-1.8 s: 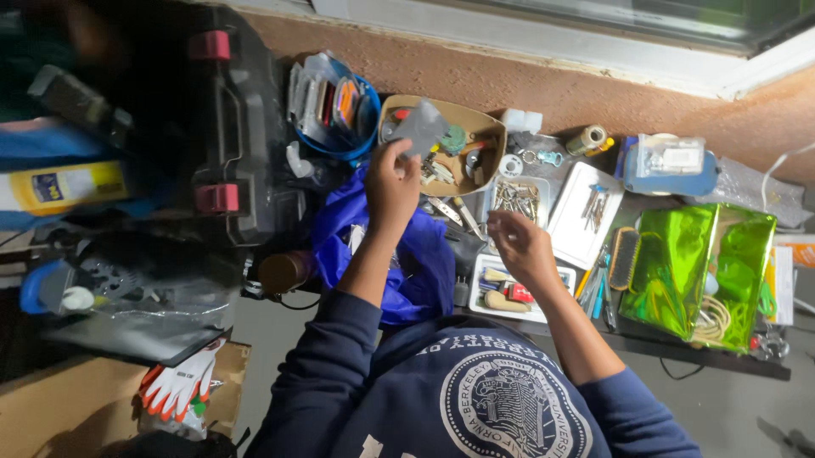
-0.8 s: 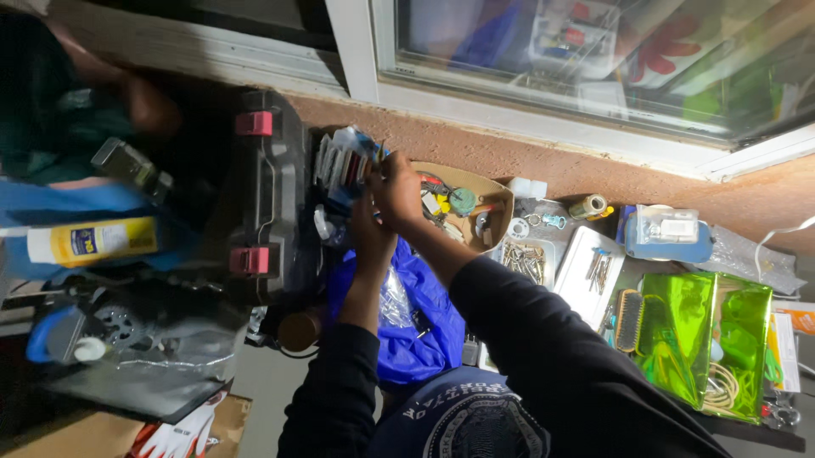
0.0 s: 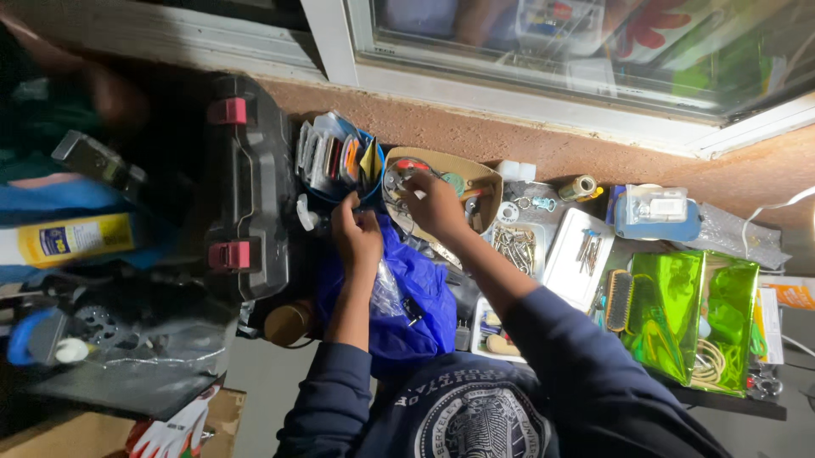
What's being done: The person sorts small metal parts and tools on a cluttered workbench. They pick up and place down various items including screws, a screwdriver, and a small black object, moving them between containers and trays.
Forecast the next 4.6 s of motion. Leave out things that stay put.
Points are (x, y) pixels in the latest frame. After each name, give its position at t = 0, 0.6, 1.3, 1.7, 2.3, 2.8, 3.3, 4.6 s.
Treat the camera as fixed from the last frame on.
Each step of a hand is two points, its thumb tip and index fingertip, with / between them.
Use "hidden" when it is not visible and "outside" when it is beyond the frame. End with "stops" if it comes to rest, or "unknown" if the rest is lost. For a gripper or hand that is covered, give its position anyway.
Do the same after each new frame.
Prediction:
black round disc: hidden hidden hidden (476, 269) (481, 293) (481, 303) (449, 293) (463, 293)
thin metal bit: hidden hidden hidden (490, 279) (493, 289) (490, 298) (463, 279) (578, 284)
left hand: (361, 214)/(355, 194) (409, 172)/(409, 171) (458, 214)/(457, 204) (474, 271)/(474, 251) (477, 289)/(476, 282) (485, 295)/(479, 293) (454, 274)/(458, 268) (470, 272)/(478, 270)
right hand: (407, 194)/(407, 184) (485, 296)/(484, 287) (491, 292)/(486, 280) (486, 282)/(483, 265) (493, 295)/(491, 294) (488, 296)/(486, 302) (465, 278)/(465, 281) (572, 309)/(575, 303)

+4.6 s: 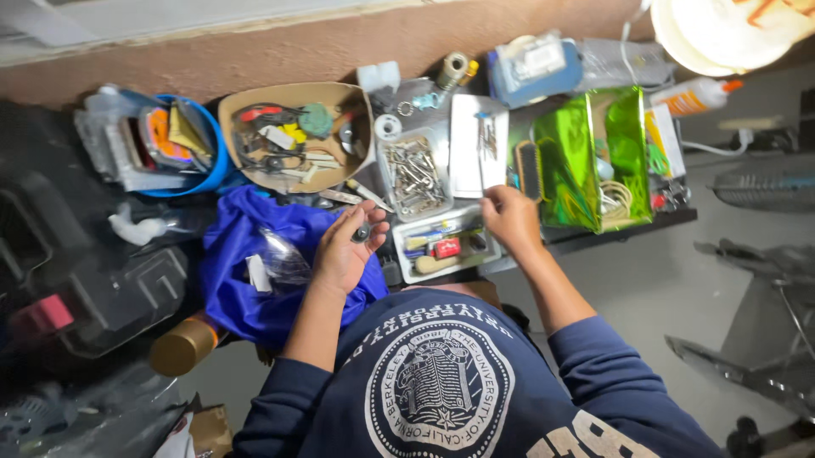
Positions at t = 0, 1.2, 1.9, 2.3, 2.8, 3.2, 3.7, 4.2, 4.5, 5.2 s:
black round disc: (363, 233) (298, 270) (310, 235) hidden hidden hidden hidden hidden hidden hidden
black round disc: hidden hidden (340, 171) (334, 242) (322, 247) (323, 255) (336, 238) (354, 246) (351, 252) (327, 259)
round metal-faced disc: (348, 136) (348, 136) (348, 136) (348, 136) (352, 145) (357, 153) (363, 164) (357, 239) hidden hidden
left hand: (360, 210)/(370, 203) (286, 250)/(289, 236) (257, 224)/(301, 202) (324, 215)/(336, 206) (300, 227)/(325, 221) (300, 238)/(324, 227) (320, 218)/(336, 209) (342, 223)/(357, 214) (342, 227)/(350, 217) (316, 237)/(334, 241)
right hand: (483, 201)/(485, 194) (269, 162)/(262, 160) (347, 167)/(349, 172) (340, 241)/(321, 232) (337, 147)/(336, 133) (338, 130)/(343, 135) (369, 160)/(373, 165) (358, 246)/(354, 242) (350, 254)/(347, 244) (344, 163)/(343, 159)

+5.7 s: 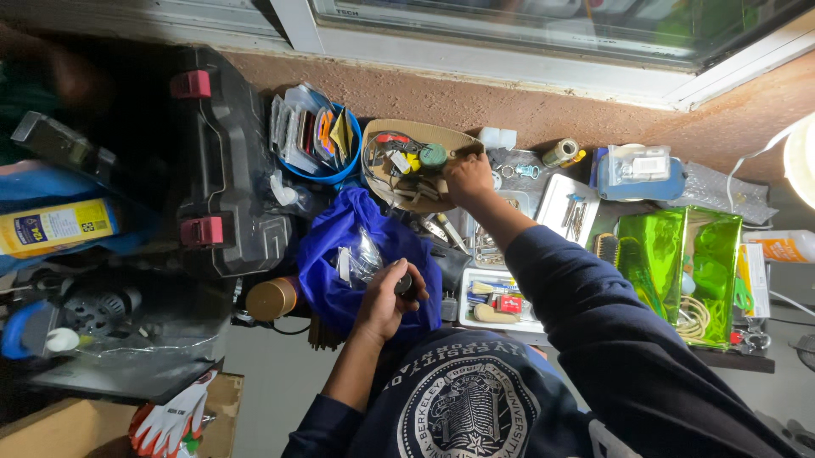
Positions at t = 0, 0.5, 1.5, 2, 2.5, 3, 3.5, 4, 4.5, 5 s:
black round disc: (404, 285) (419, 274) (428, 284) (452, 288) (436, 288) (418, 291) (433, 288) (450, 284) (469, 280) (474, 285)
small white plastic fitting: hidden hidden hidden hidden hidden hidden (465, 234) (514, 267) (490, 256) (494, 264)
left hand: (406, 258)/(419, 276) (419, 253)/(433, 257) (436, 260)/(443, 261) (467, 269)/(470, 273) (452, 266)/(456, 263) (429, 268)/(433, 263) (458, 246)/(458, 234) (512, 266)/(514, 253) (485, 251)/(493, 241) (491, 256)/(503, 250)
right hand: (453, 180)/(458, 181) (444, 183)/(452, 178) (516, 240)/(517, 234) (544, 300)/(545, 293) (493, 225)/(492, 218) (444, 187)/(447, 183) (460, 248)/(467, 235) (513, 281)/(532, 256) (502, 273)/(511, 250) (510, 268)/(505, 260)

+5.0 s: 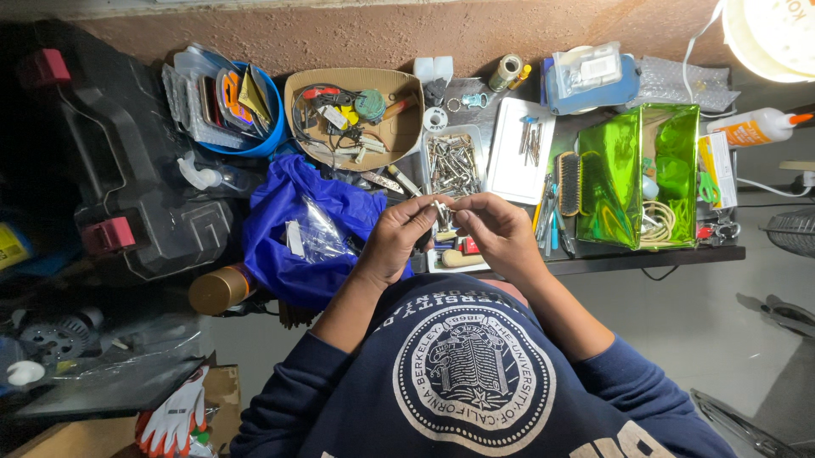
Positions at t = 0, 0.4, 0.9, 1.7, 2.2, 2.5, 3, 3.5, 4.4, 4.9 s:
black round disc: (424, 239) (423, 241) (422, 240) (420, 239) (409, 235) (408, 235) (412, 235) hidden hidden hidden
small white plastic fitting: (442, 212) (441, 217) (442, 216) (440, 214) (425, 209) (424, 209) (428, 208) (437, 214) (442, 213) (435, 207)
small metal screw: hidden hidden (464, 228) (464, 227) (478, 195) (470, 184) hidden hidden hidden hidden
left hand: (436, 205)/(448, 196) (437, 207)/(448, 198) (437, 205)/(448, 196) (434, 204)/(446, 199) (417, 201)/(429, 194) (417, 201)/(429, 194) (422, 203)/(433, 193) (433, 204)/(443, 195) (438, 207)/(442, 200) (429, 201)/(438, 193)
right hand: (460, 214)/(453, 206) (460, 211)/(452, 211) (464, 209)/(459, 212) (466, 205)/(458, 210) (487, 185)/(483, 191) (474, 182)/(472, 186) (464, 191)/(461, 194) (444, 215)/(445, 219) (445, 215)/(447, 208) (467, 203)/(460, 195)

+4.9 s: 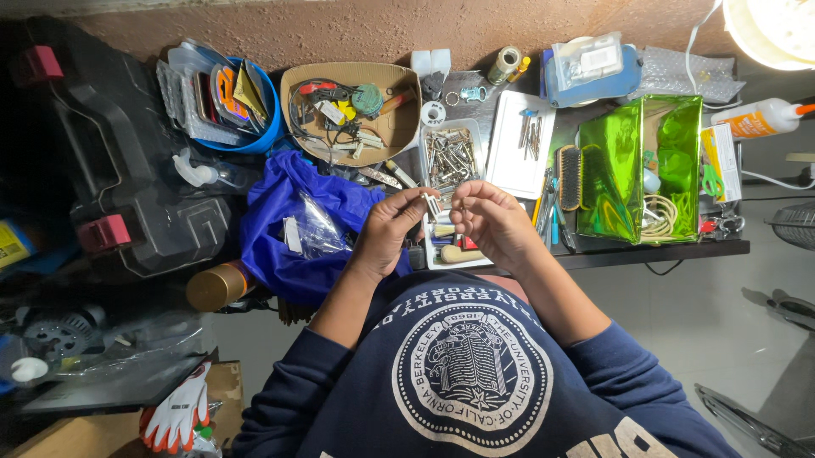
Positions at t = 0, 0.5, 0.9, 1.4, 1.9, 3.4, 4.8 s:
small white plastic fitting: (432, 205) (431, 200) (432, 203) (429, 209) (425, 205) (435, 205) (418, 192)
small metal screw: hidden hidden (440, 213) (447, 181) hidden hidden hidden
left hand: (426, 199)/(435, 190) (426, 194)/(428, 192) (430, 202)/(431, 196) (424, 201)/(432, 194) (419, 199)/(427, 187) (432, 204)/(432, 197) (408, 188)/(413, 195)
right hand: (465, 200)/(458, 192) (432, 219)/(443, 207) (442, 213)/(445, 214) (456, 180)/(457, 174) (450, 188)/(445, 180) (449, 213)/(447, 213) (422, 195)/(411, 208)

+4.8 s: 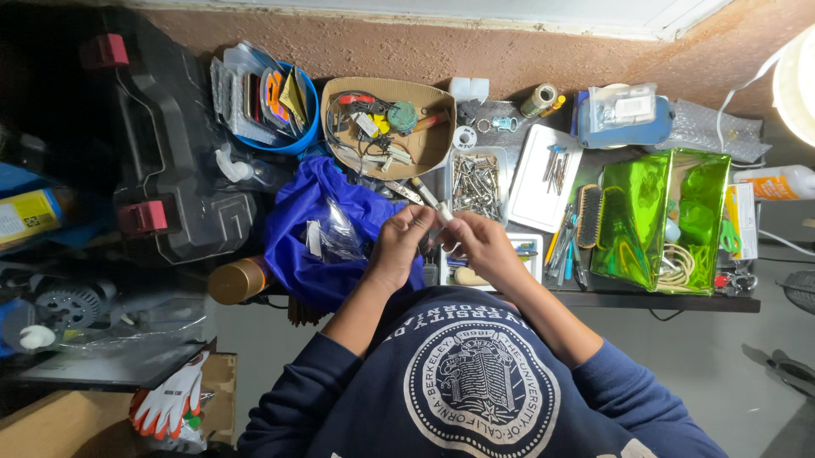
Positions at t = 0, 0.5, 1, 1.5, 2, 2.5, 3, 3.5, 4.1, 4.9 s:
black round disc: hidden (414, 236) (416, 238) (415, 242) (421, 242) (391, 243) (366, 266) (369, 249) (405, 261) (403, 249)
small white plastic fitting: (443, 214) (461, 212) (479, 212) (470, 219) (447, 222) (389, 230) (347, 242) (352, 228) (394, 234) (392, 223)
small white-labeled packet: (365, 123) (365, 123) (365, 123) (365, 123) (365, 123) (365, 123) (362, 122) (396, 147) (509, 172) hidden
left hand: (434, 208)/(437, 215) (408, 196)/(436, 206) (421, 208)/(437, 204) (421, 211)/(440, 204) (421, 213)/(431, 211) (393, 208)/(394, 211) (367, 227)/(371, 243) (375, 215)/(374, 229) (420, 229)/(414, 233) (407, 215)/(411, 223)
right hand: (448, 218)/(435, 228) (468, 216)/(451, 221) (487, 220)/(474, 225) (481, 222)/(461, 232) (452, 229)/(454, 231) (403, 193)/(405, 190) (365, 143)/(372, 127) (404, 148)/(407, 142) (513, 177)/(517, 174) (467, 163)/(469, 157)

